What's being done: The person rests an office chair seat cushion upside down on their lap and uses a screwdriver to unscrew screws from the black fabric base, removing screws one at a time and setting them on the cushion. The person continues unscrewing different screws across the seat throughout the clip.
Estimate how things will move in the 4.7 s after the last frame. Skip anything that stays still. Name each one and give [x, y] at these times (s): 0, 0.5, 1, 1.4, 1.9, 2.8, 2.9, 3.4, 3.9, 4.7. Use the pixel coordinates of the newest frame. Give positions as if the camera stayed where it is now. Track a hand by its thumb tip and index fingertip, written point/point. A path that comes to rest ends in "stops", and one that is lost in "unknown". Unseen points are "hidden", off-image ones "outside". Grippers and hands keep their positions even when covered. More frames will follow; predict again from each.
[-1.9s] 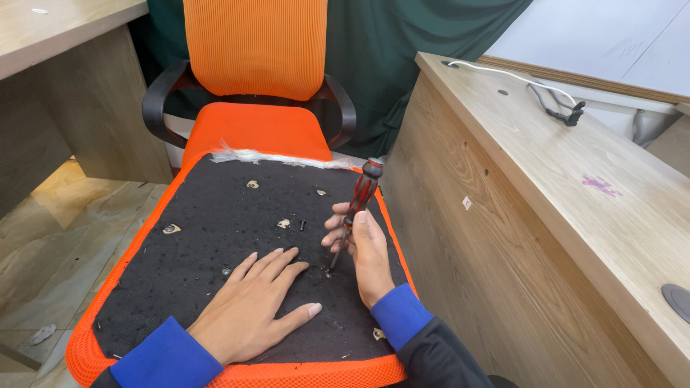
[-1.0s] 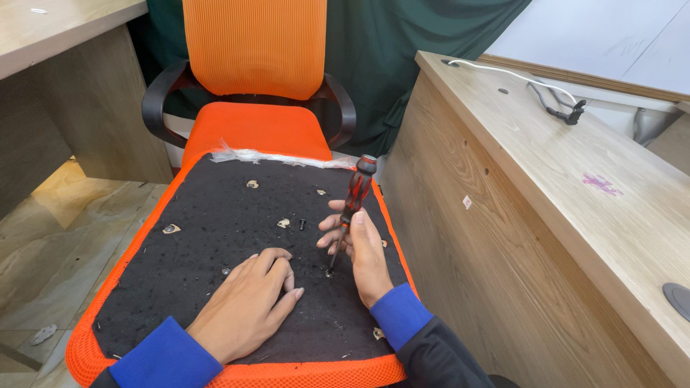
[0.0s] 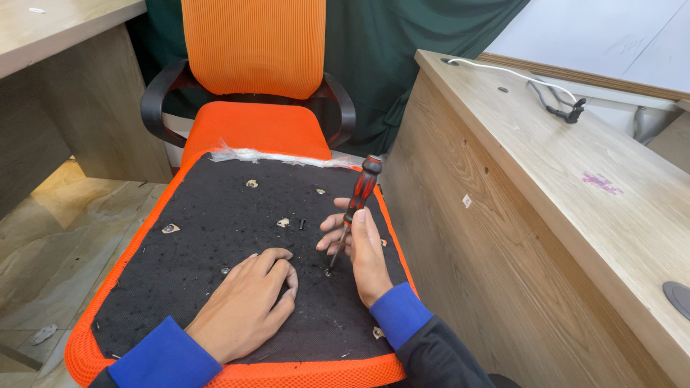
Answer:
red and black screwdriver: [356, 204] [366, 210] [364, 210] [354, 206] [357, 207] [353, 209] [365, 211] [362, 207] [367, 212] [359, 203]
right hand: [364, 213]/[337, 205] [350, 215]/[344, 208] [350, 217]/[339, 211] [347, 213]/[334, 212] [346, 214]/[337, 215] [336, 217]/[335, 213] [345, 216]/[337, 212] [345, 217]/[335, 212] [341, 218]/[336, 214] [362, 213]/[337, 205]

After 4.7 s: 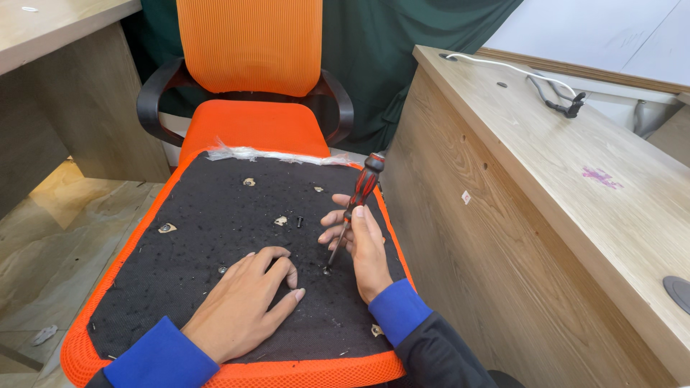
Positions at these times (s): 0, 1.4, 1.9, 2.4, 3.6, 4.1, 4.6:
red and black screwdriver: [358, 199] [360, 201] [355, 203] [336, 200] [354, 201] [361, 202] [362, 206]
right hand: [360, 210]/[336, 202] [345, 212]/[334, 209] [336, 217]/[330, 214] [335, 216]/[320, 213] [357, 210]/[333, 205] [358, 209]/[338, 204] [338, 212]/[331, 216]

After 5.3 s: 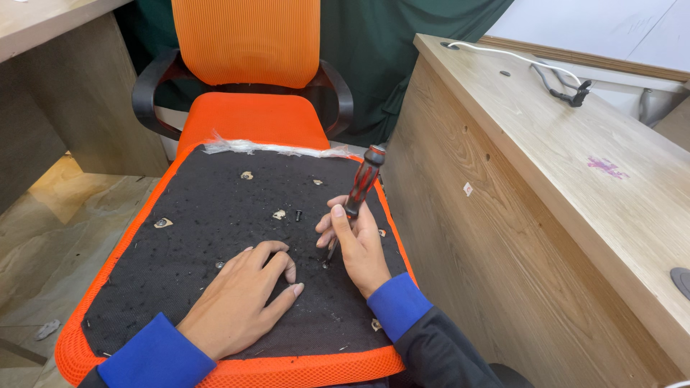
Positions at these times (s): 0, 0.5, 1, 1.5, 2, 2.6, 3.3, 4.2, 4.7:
red and black screwdriver: [357, 195] [343, 190] [329, 195] [349, 195] [357, 197] [345, 192] [351, 191] stops

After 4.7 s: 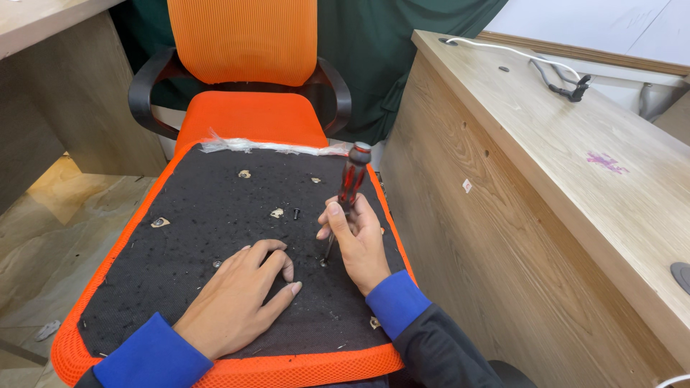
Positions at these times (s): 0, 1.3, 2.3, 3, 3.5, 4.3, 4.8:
right hand: [333, 205]/[327, 203] [340, 204]/[335, 201] [338, 202]/[334, 195] [325, 213]/[334, 201] [353, 200]/[332, 191] [337, 204]/[331, 202] [352, 198]/[331, 192]

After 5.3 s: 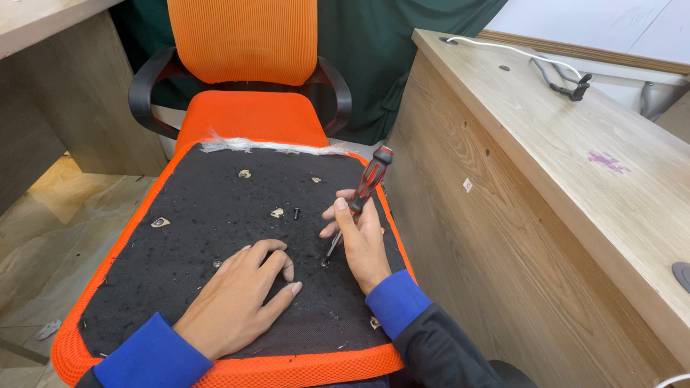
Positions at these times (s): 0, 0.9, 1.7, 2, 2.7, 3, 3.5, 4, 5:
red and black screwdriver: [362, 194] [339, 188] [344, 193] [348, 189] stops
right hand: [341, 202]/[338, 195] [339, 204]/[323, 199] [328, 210]/[328, 206] [351, 202]/[326, 197] [341, 202]/[328, 203] [328, 207]/[324, 203] [331, 205]/[330, 208] [334, 205]/[333, 203] [354, 200]/[332, 194]

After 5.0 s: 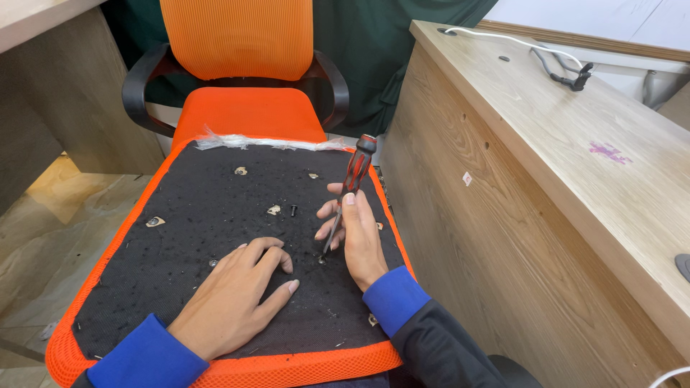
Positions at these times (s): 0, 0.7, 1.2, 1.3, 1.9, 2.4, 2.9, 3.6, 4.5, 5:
red and black screwdriver: [350, 186] [339, 184] [351, 188] [347, 186] [348, 186] [355, 188] [352, 189] [346, 186] [288, 198] [297, 197]
right hand: [352, 195]/[330, 190] [341, 198]/[324, 193] [355, 194]/[331, 192] [351, 194]/[326, 192] [351, 196]/[329, 192] [341, 197]/[331, 193] [326, 204]/[330, 204] [328, 206]/[327, 194] [297, 245]/[295, 224] [289, 248]/[292, 241]

